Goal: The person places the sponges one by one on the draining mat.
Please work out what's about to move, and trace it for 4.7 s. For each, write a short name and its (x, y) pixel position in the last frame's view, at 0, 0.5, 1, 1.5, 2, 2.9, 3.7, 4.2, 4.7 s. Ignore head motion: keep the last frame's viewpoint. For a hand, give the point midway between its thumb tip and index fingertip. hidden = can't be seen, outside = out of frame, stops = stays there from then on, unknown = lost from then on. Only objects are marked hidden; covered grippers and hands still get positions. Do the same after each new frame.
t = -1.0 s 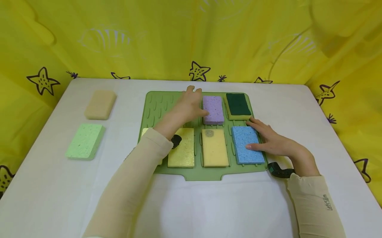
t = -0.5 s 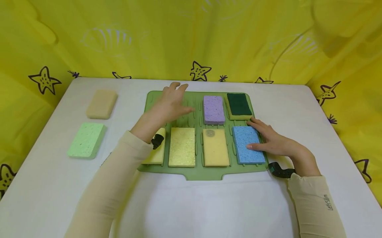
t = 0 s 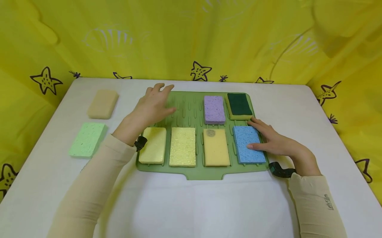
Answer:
left hand: (177, 97) (158, 99) (139, 98) (123, 98) (114, 97) (113, 101) (113, 97) (112, 95) (118, 90)

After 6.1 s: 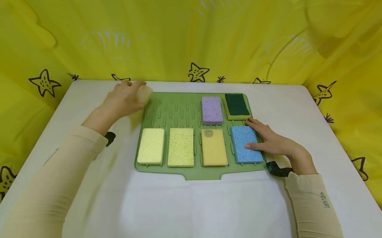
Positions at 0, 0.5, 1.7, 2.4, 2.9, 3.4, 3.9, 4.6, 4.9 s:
beige sponge: (138, 101) (152, 104) (171, 109) (179, 109) (181, 111) stops
left hand: (146, 93) (159, 97) (180, 99) (189, 101) (192, 103) (188, 99) (187, 109) (183, 105) (178, 103)

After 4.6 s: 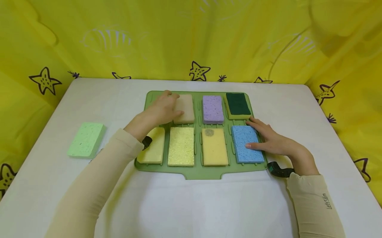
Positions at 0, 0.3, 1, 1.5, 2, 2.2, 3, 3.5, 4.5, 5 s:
left hand: (184, 104) (179, 102) (166, 105) (156, 108) (142, 116) (135, 119) (107, 136) (101, 138) (102, 136) (102, 130)

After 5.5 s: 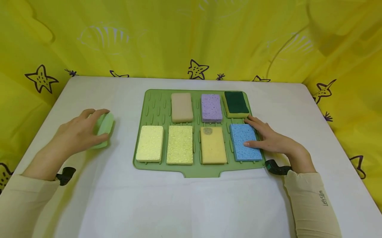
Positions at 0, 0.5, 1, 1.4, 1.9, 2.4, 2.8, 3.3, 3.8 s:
light green sponge: (98, 130) (109, 127) (121, 123) (129, 117) (141, 113) (146, 109) (151, 108) (154, 107) hidden
left hand: (110, 122) (121, 120) (131, 116) (139, 111) (148, 105) (154, 102) (160, 100) (165, 101) unknown

